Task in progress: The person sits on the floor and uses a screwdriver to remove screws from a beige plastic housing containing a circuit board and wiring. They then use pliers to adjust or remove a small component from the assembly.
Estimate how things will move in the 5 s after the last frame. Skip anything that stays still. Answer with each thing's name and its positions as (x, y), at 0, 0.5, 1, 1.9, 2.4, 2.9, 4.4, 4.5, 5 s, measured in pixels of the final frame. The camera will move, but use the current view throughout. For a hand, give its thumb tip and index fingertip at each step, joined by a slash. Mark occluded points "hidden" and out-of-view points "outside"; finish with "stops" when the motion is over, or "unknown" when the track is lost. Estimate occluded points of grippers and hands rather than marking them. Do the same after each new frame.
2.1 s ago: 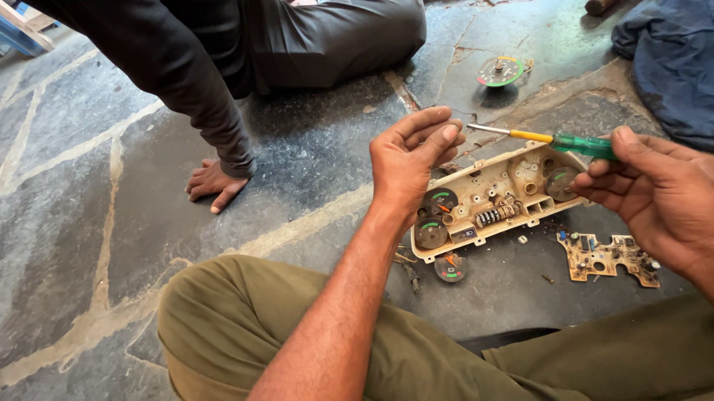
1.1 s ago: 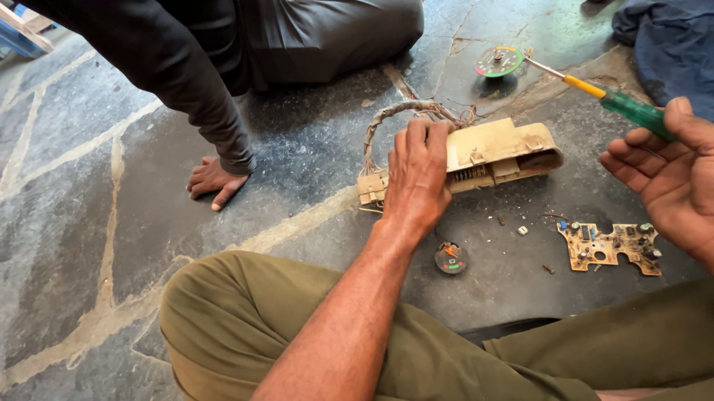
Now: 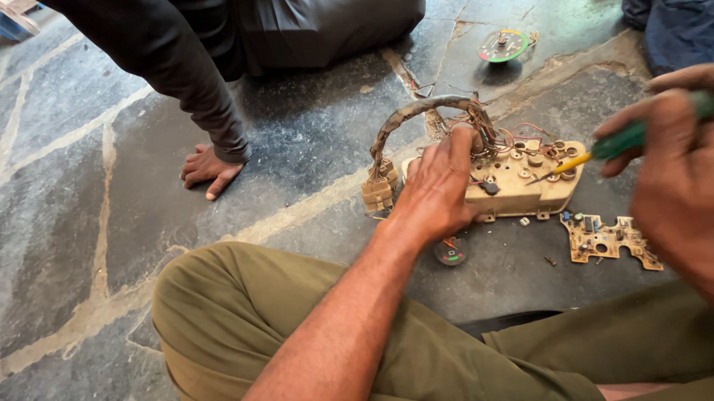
green and yellow screwdriver: (594, 155) (549, 158) (530, 147) (537, 158) (504, 131) (509, 127) (500, 139) stops
beige plastic housing with wiring harness: (502, 180) (487, 184) stops
left hand: (489, 205)/(472, 135) (493, 155)/(464, 145) (492, 156)/(467, 147) (492, 153)/(467, 144) (489, 152)/(466, 144) (490, 152)/(466, 143) (490, 152)/(466, 145) (490, 154)/(466, 149) (491, 152)/(467, 141)
right hand: (646, 108)/(651, 103) (581, 134)/(605, 119) (529, 121)/(568, 104) (555, 162)/(537, 137) (486, 112)/(486, 61) (503, 110)/(501, 34) (499, 112)/(492, 69) (496, 118)/(495, 76) (498, 109)/(497, 75)

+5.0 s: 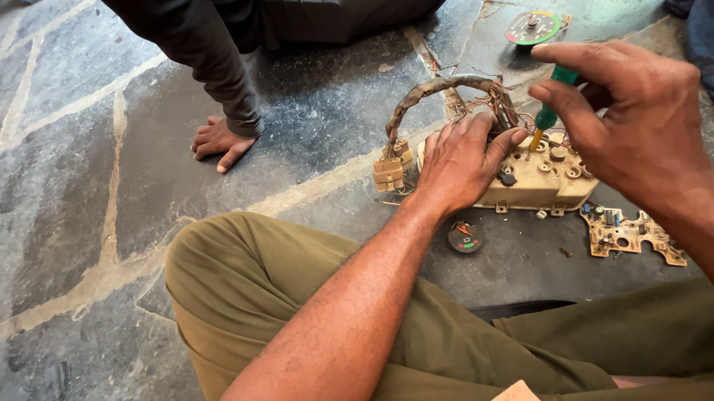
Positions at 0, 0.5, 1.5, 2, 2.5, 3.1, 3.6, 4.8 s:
green and yellow screwdriver: (544, 120) (541, 131) (563, 122) (568, 127) (574, 121) (586, 108) (590, 117) (572, 128)
beige plastic housing with wiring harness: (511, 173) (509, 170) (516, 176) (516, 176) (517, 176) (519, 179) (520, 179) (524, 165)
left hand: (521, 137)/(494, 124) (520, 137)/(493, 129) (528, 137)/(504, 136) (535, 144)/(507, 135) (538, 148)/(507, 134) (521, 127)/(486, 129) (511, 208)/(477, 122) (510, 204)/(491, 121)
right hand: (541, 88)/(544, 51) (531, 104)/(537, 70) (546, 124)/(576, 66) (563, 112)/(613, 50) (560, 109)/(608, 55) (561, 124)/(579, 117) (570, 123)/(598, 112) (555, 137)/(578, 118)

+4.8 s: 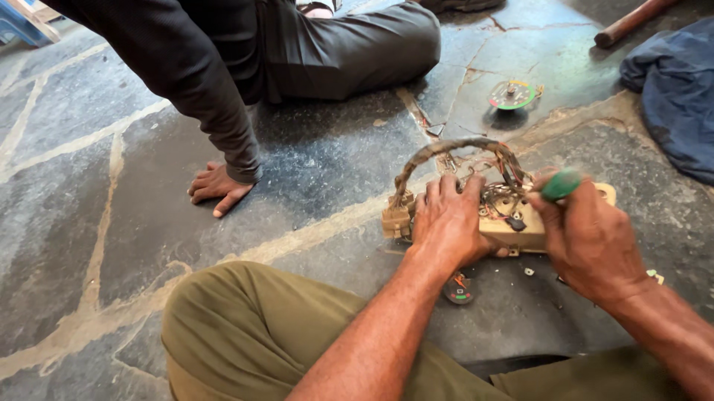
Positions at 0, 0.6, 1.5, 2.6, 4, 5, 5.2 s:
green and yellow screwdriver: (554, 188) (621, 133) (632, 219) stops
beige plastic housing with wiring harness: (513, 219) (501, 211) (529, 211) (534, 184) (481, 175) (488, 186) (484, 191)
left hand: (502, 256)/(480, 177) (505, 248)/(475, 176) (500, 155)/(469, 95) (501, 172)/(460, 126) (480, 204)/(444, 180) (487, 212)/(459, 172) (481, 212)/(460, 182)
right hand: (541, 196)/(559, 180) (564, 158)/(578, 161) (621, 198)/(653, 158) (565, 220)/(580, 147) (570, 172)/(621, 135) (543, 182)/(554, 163) (505, 215)/(513, 195)

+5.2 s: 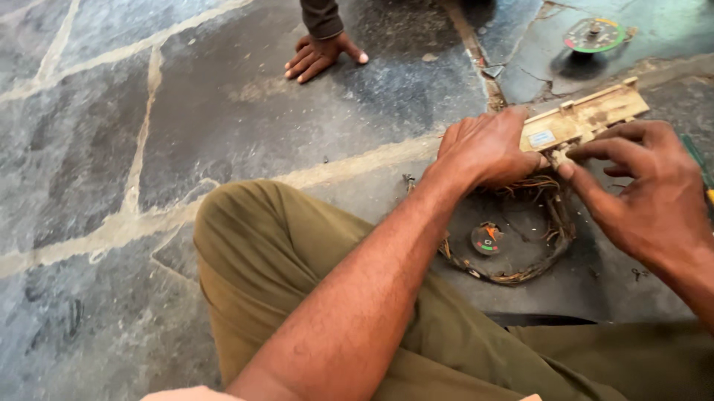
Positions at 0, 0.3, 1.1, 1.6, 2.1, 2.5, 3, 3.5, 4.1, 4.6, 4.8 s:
beige plastic housing with wiring harness: (553, 136) (548, 144) (552, 150) (547, 149) (529, 139) (524, 138) (523, 132) (536, 133) (542, 134) (549, 141) (550, 145)
left hand: (540, 162)/(521, 127) (550, 164)/(525, 139) (540, 131)/(516, 154) (536, 125)/(512, 153) (498, 92)/(481, 126) (489, 74)/(481, 116) (480, 62)/(479, 111) (503, 66)/(491, 113) (551, 117)/(504, 110) (534, 156)/(528, 108) (540, 164)/(533, 118)
right hand: (570, 167)/(585, 145) (563, 189)/(580, 155) (562, 180)/(578, 157) (559, 170)/(568, 151) (618, 138)/(649, 122) (616, 142)/(641, 128) (620, 144)/(642, 130) (629, 141)/(647, 128) (629, 141)/(634, 133) (639, 118)/(644, 112) (620, 72)/(634, 55)

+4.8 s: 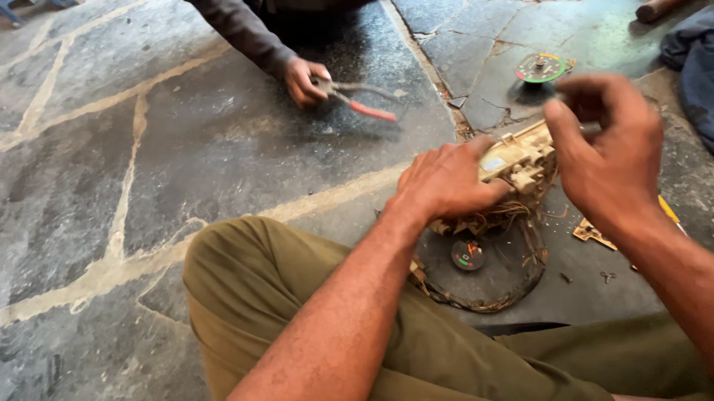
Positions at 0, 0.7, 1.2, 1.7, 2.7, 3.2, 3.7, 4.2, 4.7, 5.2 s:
beige plastic housing with wiring harness: (508, 173) (518, 167) (517, 174) (520, 187) (517, 173) stops
metal pliers with one red grip: (346, 95) (338, 146) (366, 173) (491, 74) (553, 248) (543, 241) stops
left hand: (502, 189)/(492, 148) (511, 203)/(488, 172) (521, 206)/(499, 178) (525, 203)/(505, 179) (503, 147)/(490, 161) (501, 147)/(484, 166) (501, 146)/(482, 168) (501, 146)/(490, 161) (500, 148)/(491, 157) (502, 148)/(493, 155)
right hand: (555, 109)/(565, 93) (348, 177)/(336, 132) (365, 176)/(366, 142) (514, 104)/(496, 87) (566, 266)/(533, 253) (572, 260)/(529, 257) (583, 262)/(534, 263) (562, 280)/(552, 291) (567, 246)/(517, 275) (566, 261)/(529, 285)

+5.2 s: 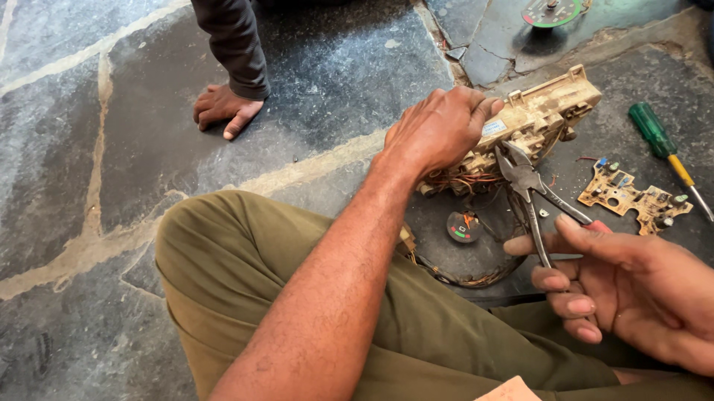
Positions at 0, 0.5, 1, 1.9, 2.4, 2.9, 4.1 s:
right hand: (565, 226)/(524, 251) (552, 236)/(589, 266) (566, 221)/(546, 254) (572, 214)/(524, 247) (552, 234)/(547, 264) (569, 209)/(516, 247) (554, 236)/(545, 259)

